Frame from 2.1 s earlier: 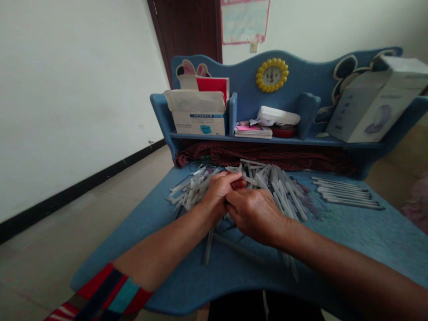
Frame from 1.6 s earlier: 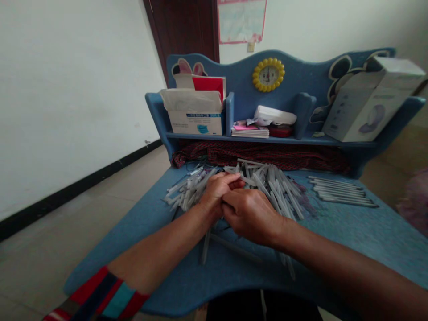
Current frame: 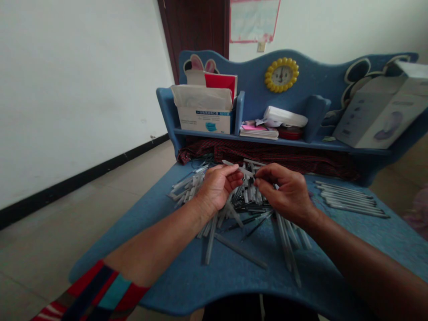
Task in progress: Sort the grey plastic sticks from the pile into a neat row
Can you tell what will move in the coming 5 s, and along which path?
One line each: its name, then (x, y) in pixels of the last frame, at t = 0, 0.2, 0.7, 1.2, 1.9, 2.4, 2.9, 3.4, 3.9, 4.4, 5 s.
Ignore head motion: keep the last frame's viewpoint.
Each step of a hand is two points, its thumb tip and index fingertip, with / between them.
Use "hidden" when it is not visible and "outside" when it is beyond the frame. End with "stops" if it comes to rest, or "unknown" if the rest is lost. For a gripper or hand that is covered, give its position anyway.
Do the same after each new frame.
grey plastic pen barrel: (240, 169) (240, 169) (239, 168) (239, 168) (237, 167) (236, 166) (236, 166) (236, 165) (236, 165) (236, 166) (231, 166)
right hand: (260, 182)/(256, 181) (260, 183)/(257, 181) (258, 184)/(255, 182) (259, 183)/(255, 182) (257, 179)/(254, 177) (257, 179)/(255, 179) (257, 173)/(258, 188) (253, 177)/(256, 187) (256, 175)/(258, 189) (253, 177)/(258, 190) (256, 180)/(257, 183)

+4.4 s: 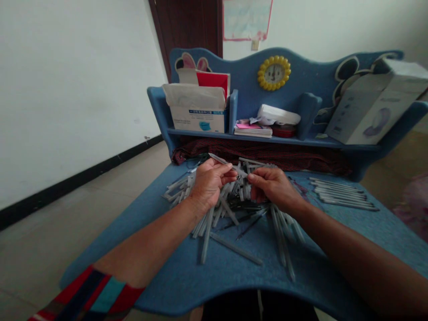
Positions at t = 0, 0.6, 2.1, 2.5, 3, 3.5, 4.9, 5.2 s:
grey plastic pen barrel: (229, 165) (225, 165) (225, 165) (226, 165) (226, 165) (227, 163) (220, 159) (219, 160)
left hand: (234, 165)/(229, 163) (235, 163)/(234, 169) (236, 165)/(233, 165) (237, 165)/(234, 165) (239, 167)/(235, 166) (239, 165)/(236, 163) (225, 154)/(223, 156) (222, 153)/(222, 157)
right hand: (247, 176)/(252, 189) (250, 178)/(251, 182) (248, 174)/(251, 175) (248, 174)/(251, 178) (249, 172)/(252, 183) (252, 170)/(253, 184) (240, 198)/(246, 198) (244, 188)/(245, 187)

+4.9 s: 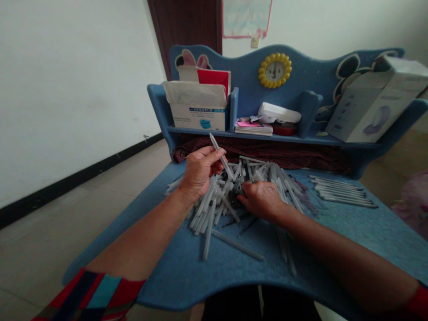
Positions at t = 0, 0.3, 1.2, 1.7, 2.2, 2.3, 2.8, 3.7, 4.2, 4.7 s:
grey plastic pen barrel: (221, 156) (220, 157) (236, 170) (235, 176) (238, 179) (238, 180) (246, 165) (338, 196) hidden hidden
left hand: (226, 151)/(225, 154) (223, 150)/(224, 155) (238, 174)/(242, 171) (239, 180)/(238, 183) (242, 183)/(233, 192) (243, 184)/(234, 193) (246, 173)/(244, 176) (248, 182)/(247, 181) stops
right hand: (241, 196)/(247, 195) (244, 186)/(246, 185) (257, 169)/(258, 165) (253, 174)/(254, 174) (254, 177)/(256, 178) (254, 178)/(256, 179) (252, 166)/(250, 161) (350, 200)/(339, 200) (349, 195)/(326, 171) (349, 193)/(315, 169)

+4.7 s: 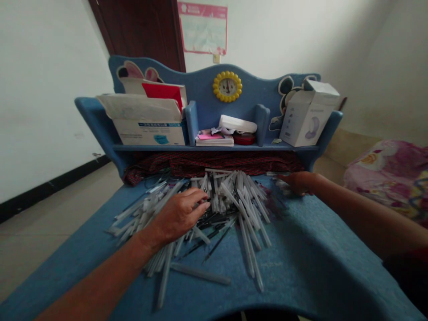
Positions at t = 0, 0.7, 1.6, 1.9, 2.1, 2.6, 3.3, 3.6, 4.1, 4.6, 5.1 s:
thin black pen refill: hidden hidden hidden hidden hidden (218, 249) (207, 243) (229, 196) (229, 195) (226, 199) (225, 184)
left hand: (207, 204)/(209, 202) (204, 205)/(205, 206) (205, 210)/(206, 210) (203, 233)/(209, 236) (198, 237)/(203, 243) (209, 216)/(211, 216) (209, 207)/(212, 203) (205, 205)/(208, 202) (205, 205)/(207, 203) (209, 209)/(208, 210) (214, 203)/(218, 199)
right hand: (306, 194)/(278, 176) (278, 200)/(270, 196) (237, 218)/(237, 222) (246, 234)/(241, 239) (254, 247)/(250, 254) (234, 262)/(235, 262) (227, 233)/(229, 241) (243, 200)/(241, 205) (245, 198)/(242, 201) (240, 201)/(238, 204) (231, 199)/(228, 200)

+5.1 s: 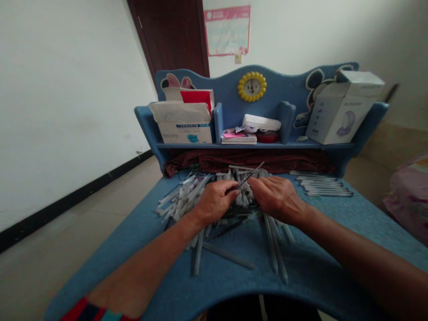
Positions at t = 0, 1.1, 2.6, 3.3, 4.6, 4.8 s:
grey plastic pen barrel: (231, 191) (220, 183) (215, 185) (223, 190) (229, 192) (229, 193)
left hand: (239, 192)/(242, 190) (227, 179)/(227, 175) (221, 180)/(220, 164) (231, 191)/(235, 173) (237, 195)/(241, 184) (237, 196)/(241, 185)
right hand: (255, 190)/(251, 191) (234, 219)/(235, 222) (246, 214)/(244, 218) (249, 175)/(245, 174) (243, 176)/(238, 177) (242, 177)/(238, 177)

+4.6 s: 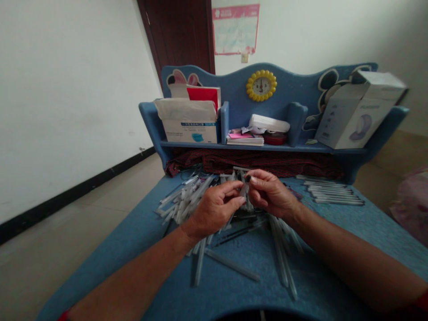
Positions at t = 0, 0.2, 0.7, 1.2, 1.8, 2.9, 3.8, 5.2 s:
grey plastic pen barrel: (235, 196) (235, 196) (235, 196) (233, 193) (231, 193) (233, 195) (237, 195) (220, 184)
small black pen tip: (248, 177) (247, 178) (247, 179) (248, 187) (246, 186) (246, 191) (248, 189) hidden
left hand: (244, 200)/(249, 188) (244, 201)/(248, 189) (244, 200)/(247, 187) (237, 197)/(245, 190) (237, 197)/(246, 191) (237, 199)/(246, 195) (237, 198)/(244, 193) (224, 185)/(221, 186)
right hand: (251, 180)/(246, 180) (251, 180)/(246, 180) (249, 182)/(245, 181) (251, 191)/(249, 191) (248, 187)/(246, 189) (247, 195)/(249, 196) (247, 193)/(250, 197) (236, 218)/(241, 223)

